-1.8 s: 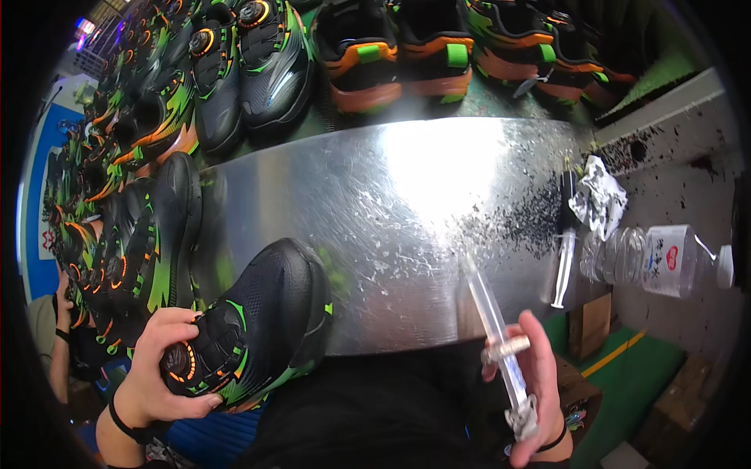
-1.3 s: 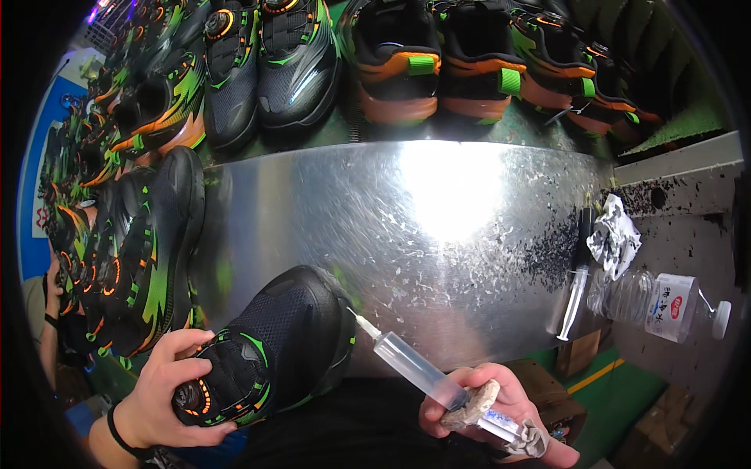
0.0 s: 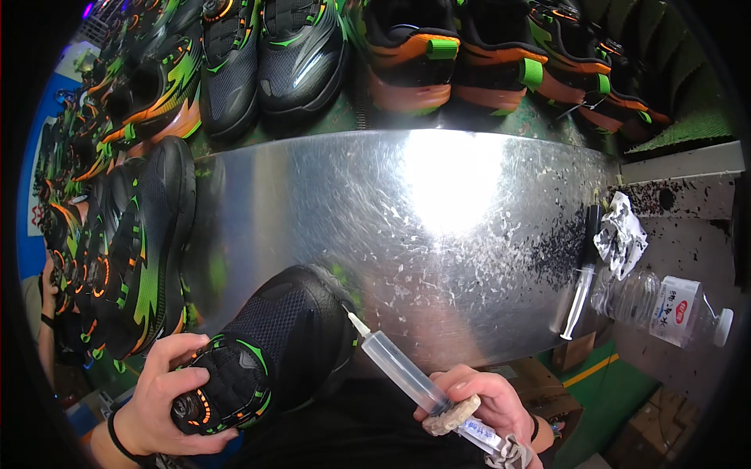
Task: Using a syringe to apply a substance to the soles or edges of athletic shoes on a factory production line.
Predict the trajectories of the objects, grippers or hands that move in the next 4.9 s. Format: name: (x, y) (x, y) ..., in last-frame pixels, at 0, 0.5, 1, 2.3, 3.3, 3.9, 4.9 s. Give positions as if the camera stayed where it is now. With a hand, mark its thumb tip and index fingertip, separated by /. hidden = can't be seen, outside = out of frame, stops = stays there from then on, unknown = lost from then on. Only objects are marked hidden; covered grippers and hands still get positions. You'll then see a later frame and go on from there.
black sneaker with green and orange trim: (268, 352) (268, 351) (269, 349) (272, 349) (236, 325) (228, 327) (195, 301)
clear syringe with taped grip: (420, 387) (416, 399) (404, 412) (391, 436) (473, 301) (461, 297) (460, 292)
left hand: (231, 436)/(204, 375) (232, 436)/(205, 374) (232, 436)/(205, 373) (234, 430)/(208, 371) (202, 392)/(178, 308) (202, 384)/(169, 310) (134, 331)/(111, 275)
right hand: (531, 460)/(447, 386) outside/(447, 403) outside/(428, 430) outside/(399, 460) (402, 373)/(459, 307) (397, 365)/(447, 307) (401, 354)/(450, 292)

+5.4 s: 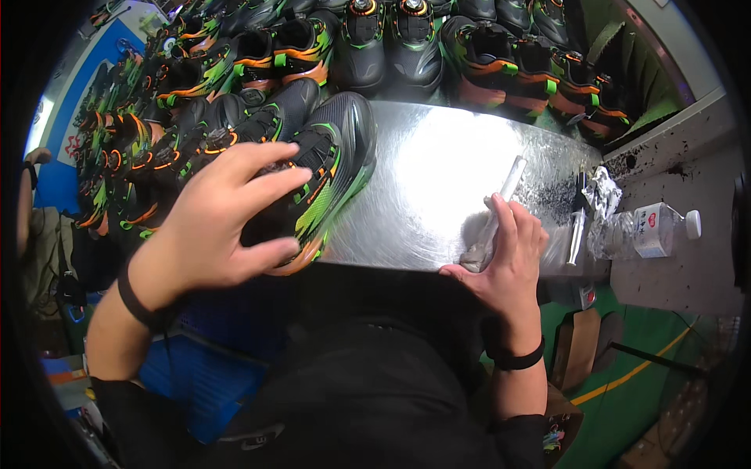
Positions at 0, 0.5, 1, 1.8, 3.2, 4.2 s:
black sneaker with green and orange trim: (322, 182) (318, 199) (347, 220) (329, 200) (315, 189) (315, 189)
left hand: (282, 243)/(297, 169) (276, 247)/(275, 204) (315, 272)/(275, 231) (306, 252)/(286, 214) (142, 408)/(148, 389) (144, 383)/(153, 352)

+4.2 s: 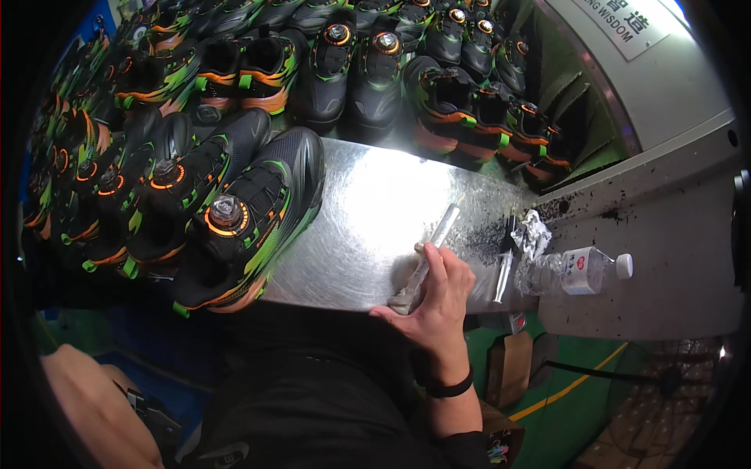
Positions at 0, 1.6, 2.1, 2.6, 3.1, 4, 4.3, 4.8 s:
left hand: (108, 420)/(110, 387) (90, 249)/(109, 249) unknown

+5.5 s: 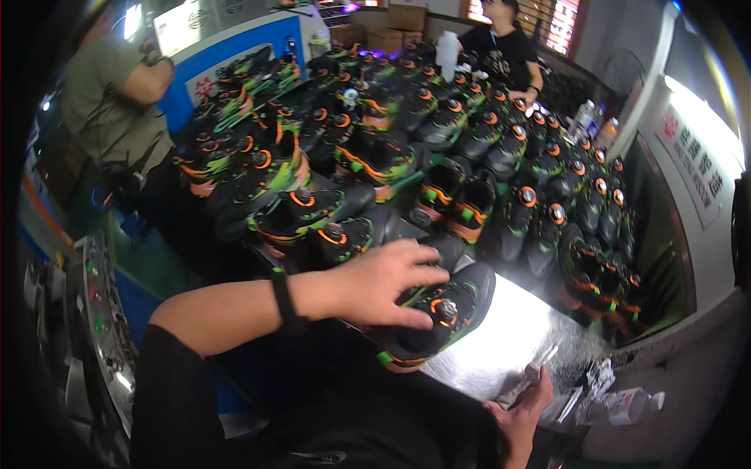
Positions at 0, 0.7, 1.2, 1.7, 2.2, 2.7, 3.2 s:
left hand: (420, 324)/(440, 276) (422, 310)/(439, 286) (416, 312)/(431, 285) (410, 316)/(425, 291) (411, 310)/(424, 284) (398, 321)/(417, 292) (284, 376)/(291, 371)
right hand: (479, 405)/(543, 371) (529, 398)/(576, 360) unknown

